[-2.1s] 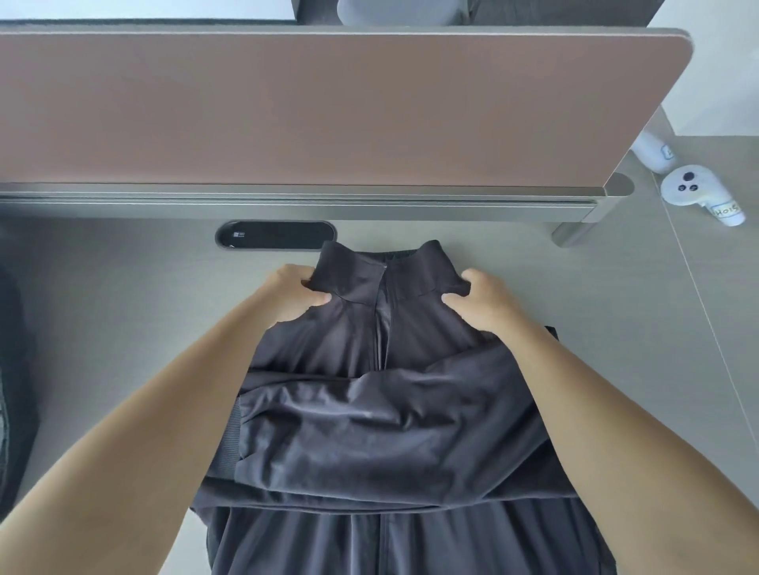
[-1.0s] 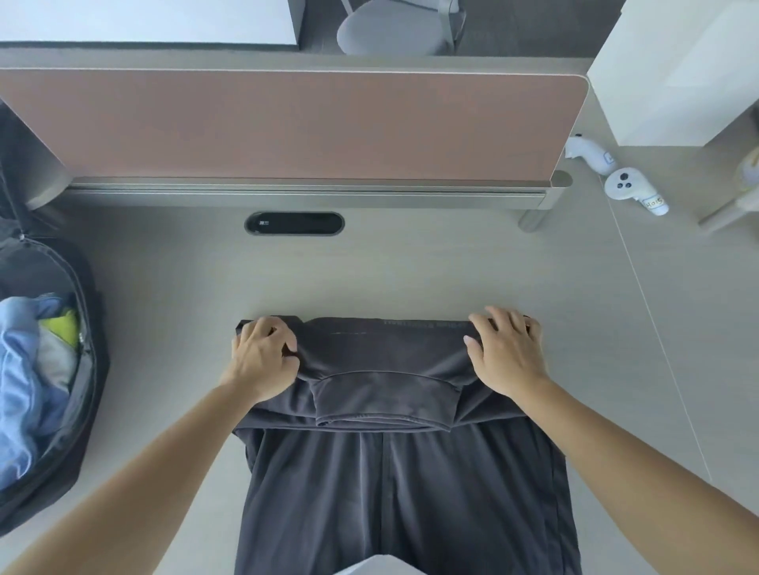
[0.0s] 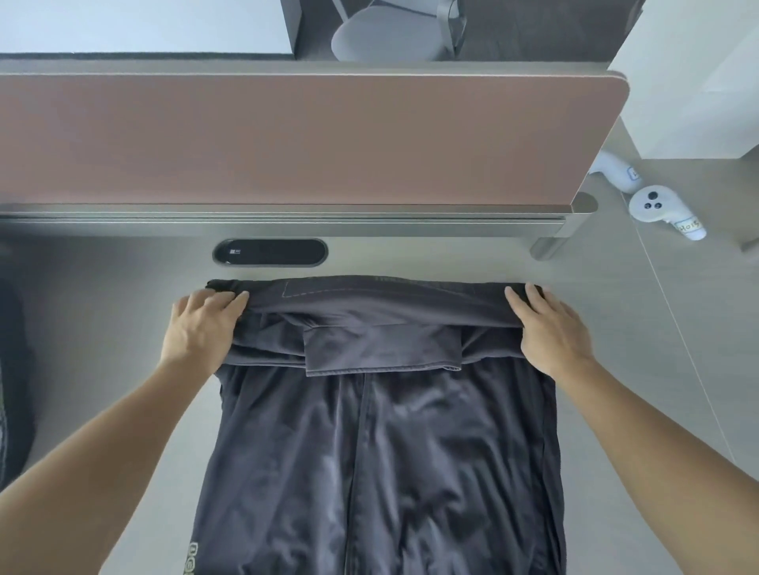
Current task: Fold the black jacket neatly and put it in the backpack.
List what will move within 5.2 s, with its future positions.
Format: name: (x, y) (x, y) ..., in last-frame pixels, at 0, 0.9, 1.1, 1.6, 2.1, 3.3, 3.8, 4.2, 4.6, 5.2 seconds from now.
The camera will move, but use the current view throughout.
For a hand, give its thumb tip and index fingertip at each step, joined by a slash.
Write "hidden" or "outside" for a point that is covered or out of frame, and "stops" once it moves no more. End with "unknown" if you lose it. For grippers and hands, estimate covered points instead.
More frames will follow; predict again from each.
black zip jacket: (382, 433) (376, 421) (377, 425) (379, 403) (376, 394) (382, 490) (388, 503) (391, 520) (388, 528) (402, 561)
left hand: (216, 332)/(233, 300) (316, 346)/(322, 335) (320, 347)/(323, 345) (321, 303)/(262, 263) (347, 335)/(329, 285) outside outside outside outside outside
right hand: (535, 328)/(514, 287) (432, 361)/(425, 331) (414, 365)/(420, 350) (461, 295)/(488, 270) (438, 307)/(448, 274) outside/(545, 553) outside outside outside outside

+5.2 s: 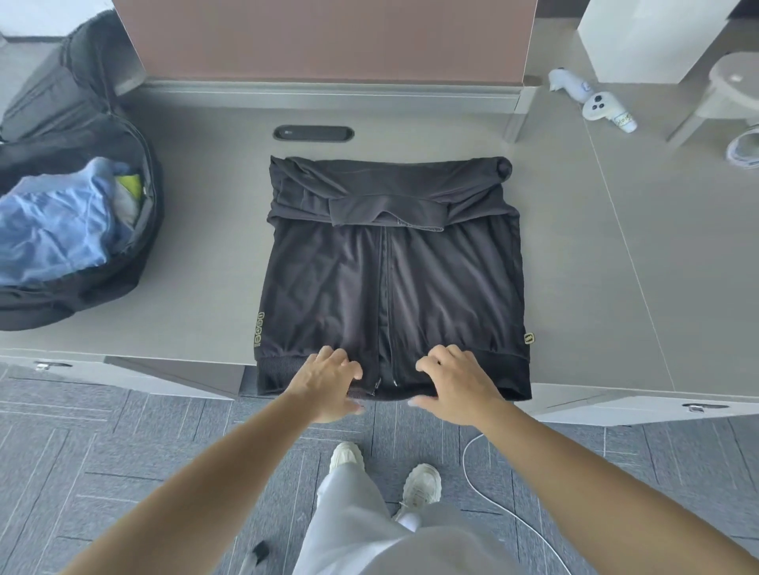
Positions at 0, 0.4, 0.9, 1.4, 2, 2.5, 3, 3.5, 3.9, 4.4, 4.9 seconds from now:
black zip jacket: (393, 275) (392, 277) (393, 280) (391, 276) (392, 258) (382, 230) (389, 213) (391, 210) (391, 205) (387, 214) (393, 216)
left hand: (362, 396)/(360, 367) (355, 378)/(373, 338) (339, 418)/(343, 367) (313, 403)/(330, 374) (284, 317)/(300, 317) (307, 249)/(322, 240) (310, 147)/(318, 146) (361, 156)/(348, 162) (351, 169)/(344, 170) (357, 158)/(349, 153) (328, 166)/(311, 161)
right hand: (411, 400)/(422, 373) (435, 385)/(421, 379) (447, 430)/(414, 373) (464, 369)/(445, 364) (504, 328)/(486, 323) (500, 262)/(475, 250) (495, 156)/(475, 153) (419, 162)/(433, 165) (425, 166)/(431, 165) (441, 162)/(435, 164) (460, 164)/(473, 167)

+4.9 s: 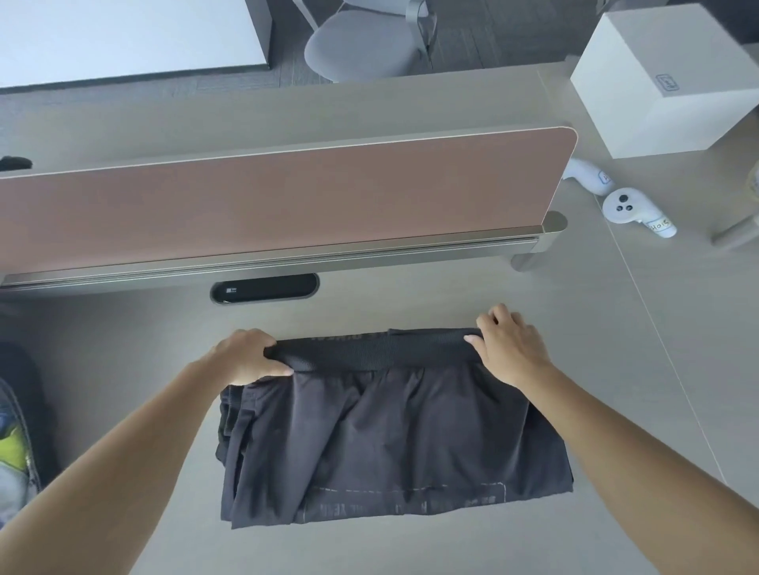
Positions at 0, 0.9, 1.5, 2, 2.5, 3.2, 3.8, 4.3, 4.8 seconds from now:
left hand: (292, 369)/(267, 364) (235, 370)/(223, 373) (367, 347)/(350, 327) (353, 340)/(352, 343) (307, 352)/(300, 342) (263, 332)/(259, 349) (323, 376)/(306, 344) (395, 349)/(383, 318) (385, 368)/(369, 341)
right hand: (469, 334)/(486, 328) (526, 330)/(535, 331) (416, 325)/(415, 329) (395, 342)/(421, 356) (447, 339)/(468, 345) (503, 315)/(509, 326) (456, 355)/(460, 331) (396, 390)/(407, 353) (401, 391)/(402, 351)

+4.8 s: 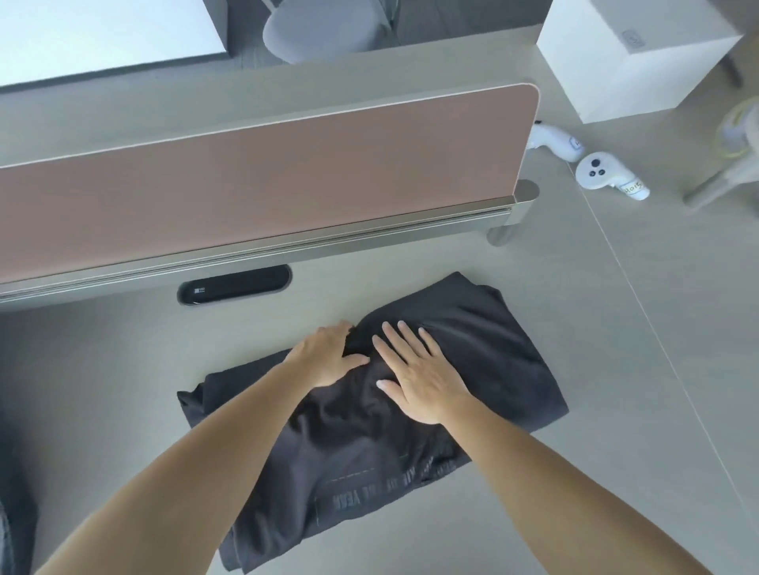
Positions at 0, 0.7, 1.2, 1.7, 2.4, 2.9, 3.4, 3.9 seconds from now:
black zip jacket: (370, 415) (289, 499) (261, 422) (339, 440) (352, 470) (367, 487) (361, 461) (365, 454)
left hand: (365, 356)/(348, 330) (245, 406)/(251, 423) (74, 314)/(99, 324) (255, 476)/(250, 465) (298, 469)/(285, 473) (310, 460)/(291, 436) (285, 377)/(273, 379) (349, 354)/(340, 358)
right hand: (383, 378)/(382, 337) (350, 461)/(348, 472) (326, 284)/(333, 269) (428, 431)/(424, 419) (404, 461)/(425, 458) (428, 443)/(452, 454) (436, 400)/(446, 401) (365, 395)/(380, 354)

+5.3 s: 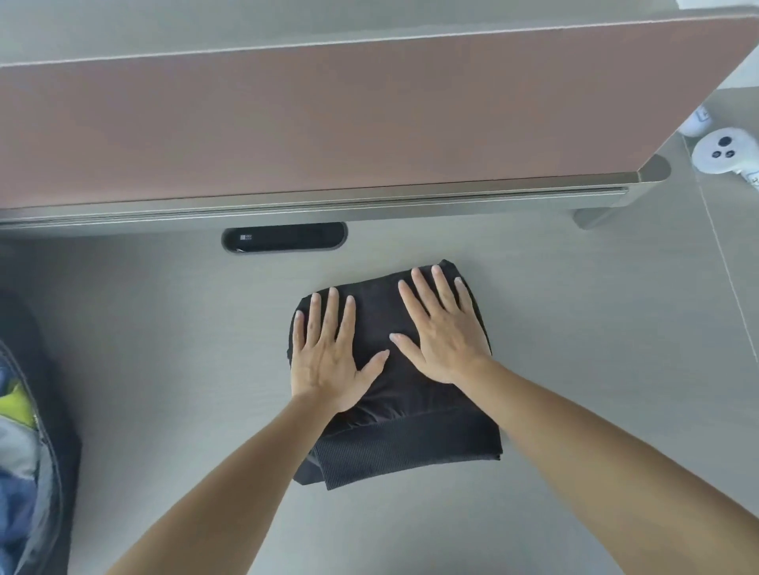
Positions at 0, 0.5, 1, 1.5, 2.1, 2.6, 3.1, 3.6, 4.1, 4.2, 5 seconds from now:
black zip jacket: (394, 373) (390, 384) (400, 385) (400, 424) outside outside outside outside outside outside outside
left hand: (383, 348)/(347, 298) (394, 385)/(376, 335) (356, 360)/(301, 341) (339, 390)/(319, 395) outside outside outside outside outside outside outside
right hand: (396, 332)/(409, 284) (401, 378)/(406, 328) (432, 338)/(472, 295) (442, 373)/(459, 364) outside/(92, 573) outside outside outside outside outside outside

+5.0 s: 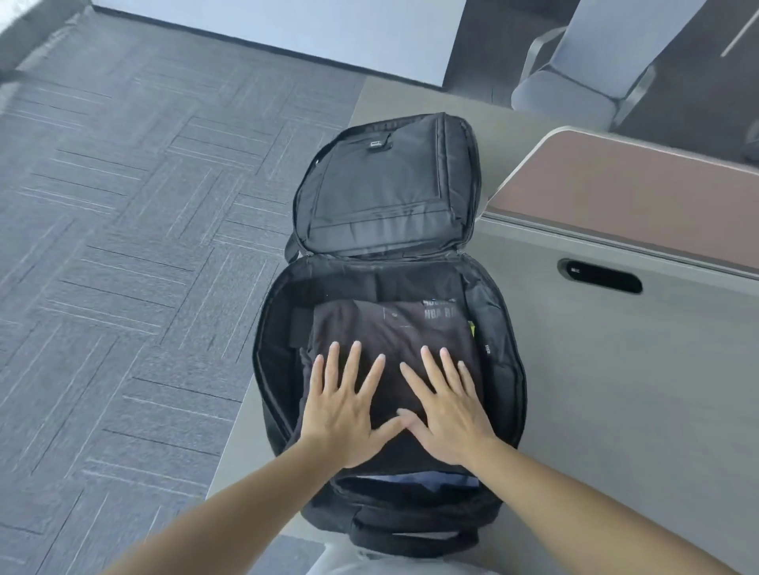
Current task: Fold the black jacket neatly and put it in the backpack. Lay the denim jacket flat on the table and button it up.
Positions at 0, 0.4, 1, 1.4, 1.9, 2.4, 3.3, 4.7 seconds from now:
left hand: (405, 414)/(379, 353) (395, 427)/(370, 365) (392, 385)/(374, 356) (484, 454)/(481, 434) outside outside unknown
right hand: (401, 409)/(406, 360) (398, 421)/(403, 371) (421, 395)/(427, 364) (589, 548)/(582, 564) outside outside unknown

